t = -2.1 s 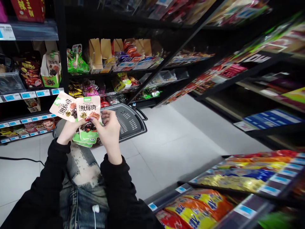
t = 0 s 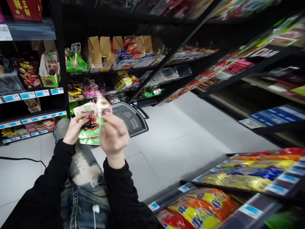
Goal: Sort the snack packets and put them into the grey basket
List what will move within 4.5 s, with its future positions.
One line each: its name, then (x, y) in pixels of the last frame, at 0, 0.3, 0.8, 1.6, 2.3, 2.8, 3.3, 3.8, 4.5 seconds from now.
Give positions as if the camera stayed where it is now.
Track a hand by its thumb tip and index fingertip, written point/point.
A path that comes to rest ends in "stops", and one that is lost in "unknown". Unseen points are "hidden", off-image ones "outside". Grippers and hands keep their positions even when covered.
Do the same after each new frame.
stack of cream and green snack packets: (89, 123) (82, 119) (91, 117) (88, 116) (91, 116) (93, 117) (97, 118) (96, 120) (80, 113)
left hand: (89, 117)/(91, 114) (83, 115)/(82, 112) (94, 124)/(72, 95) (89, 120)/(78, 103) (92, 117)/(89, 111) (92, 117)/(89, 109) (91, 116)/(90, 110) (91, 117)/(89, 108) (76, 111)/(73, 103)
right hand: (102, 124)/(97, 123) (87, 127)/(85, 124) (93, 119)/(94, 111) (87, 120)/(89, 108) (86, 126)/(93, 109) (91, 121)/(94, 114) (99, 119)/(106, 108) (105, 116)/(108, 110) (128, 113)/(123, 107)

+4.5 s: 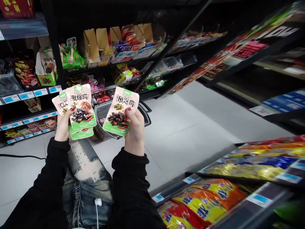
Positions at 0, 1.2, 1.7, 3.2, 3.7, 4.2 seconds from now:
stack of cream and green snack packets: (78, 110) (89, 114) (89, 113) hidden (66, 117) (78, 111)
left hand: (74, 108)/(70, 101) (87, 111)/(83, 105) (86, 112)/(81, 105) unknown
right hand: (126, 107)/(122, 101) (100, 110)/(102, 108) (95, 111)/(98, 107) (93, 127)/(95, 127) (87, 129)/(88, 130) (97, 117)/(97, 119)

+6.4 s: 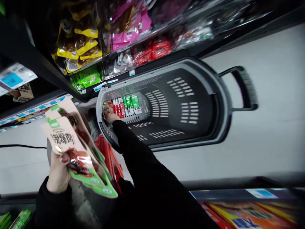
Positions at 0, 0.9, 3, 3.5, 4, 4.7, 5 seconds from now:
stack of cream and green snack packets: (76, 148) (72, 162) (81, 141) (76, 148) (69, 147) (81, 136) (82, 136)
cream and green snack packet: hidden (77, 165) (108, 112) hidden hidden hidden hidden
cream and green snack packet: hidden hidden (87, 149) (91, 158) (130, 108) (106, 113) (106, 111)
left hand: (70, 153)/(67, 148) (64, 177)/(67, 144) (82, 154)/(74, 132) (90, 169)/(79, 138) (71, 159)/(68, 139) (84, 148)/(75, 133) (85, 150)/(76, 132)
right hand: (104, 118)/(107, 116) (84, 172)/(97, 164) (103, 117)/(106, 113) (91, 170)/(102, 152) (132, 110)/(136, 105) (108, 121)/(109, 116) (99, 120)/(101, 117)

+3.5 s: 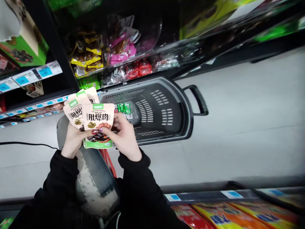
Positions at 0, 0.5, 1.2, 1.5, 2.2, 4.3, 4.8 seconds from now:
stack of cream and green snack packets: (88, 118) (83, 119) (91, 114) (92, 114) (92, 114) (83, 115) (89, 114)
cream and green snack packet: (99, 125) (125, 108) (104, 115) (104, 114) (104, 112) hidden hidden
cream and green snack packet: hidden hidden hidden hidden (92, 114) (104, 115) (104, 114)
left hand: (98, 132)/(90, 115) (85, 124)/(81, 115) (94, 120)/(87, 112) (94, 121)/(87, 111) (95, 121)/(90, 115) (81, 118)/(76, 111) (86, 115)/(83, 109)
right hand: (99, 129)/(106, 122) (127, 109)/(130, 106) (106, 122)/(107, 118) (98, 120)/(100, 118) (100, 114)/(101, 113) (105, 120)/(106, 116) (102, 119)/(102, 119)

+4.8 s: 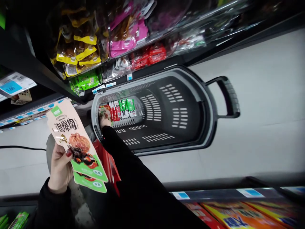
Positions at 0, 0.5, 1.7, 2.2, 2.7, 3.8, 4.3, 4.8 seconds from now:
stack of cream and green snack packets: (76, 145) (78, 142) (73, 146) (76, 144) (83, 142) (78, 156) (85, 149) (86, 144)
cream and green snack packet: hidden (81, 135) (105, 116) (104, 117) (104, 118) hidden hidden hidden
cream and green snack packet: hidden hidden (76, 131) (73, 138) (83, 134) (104, 115) (106, 115) (106, 123)
left hand: (72, 150)/(68, 136) (73, 151)/(67, 134) (74, 155)/(65, 138) (76, 153)/(68, 139) (87, 155)/(72, 132) (79, 157)/(66, 136) (81, 148)/(73, 131) (85, 147)/(73, 127)
right hand: (102, 120)/(102, 120) (101, 119)/(100, 117) (107, 121)/(110, 115) unknown

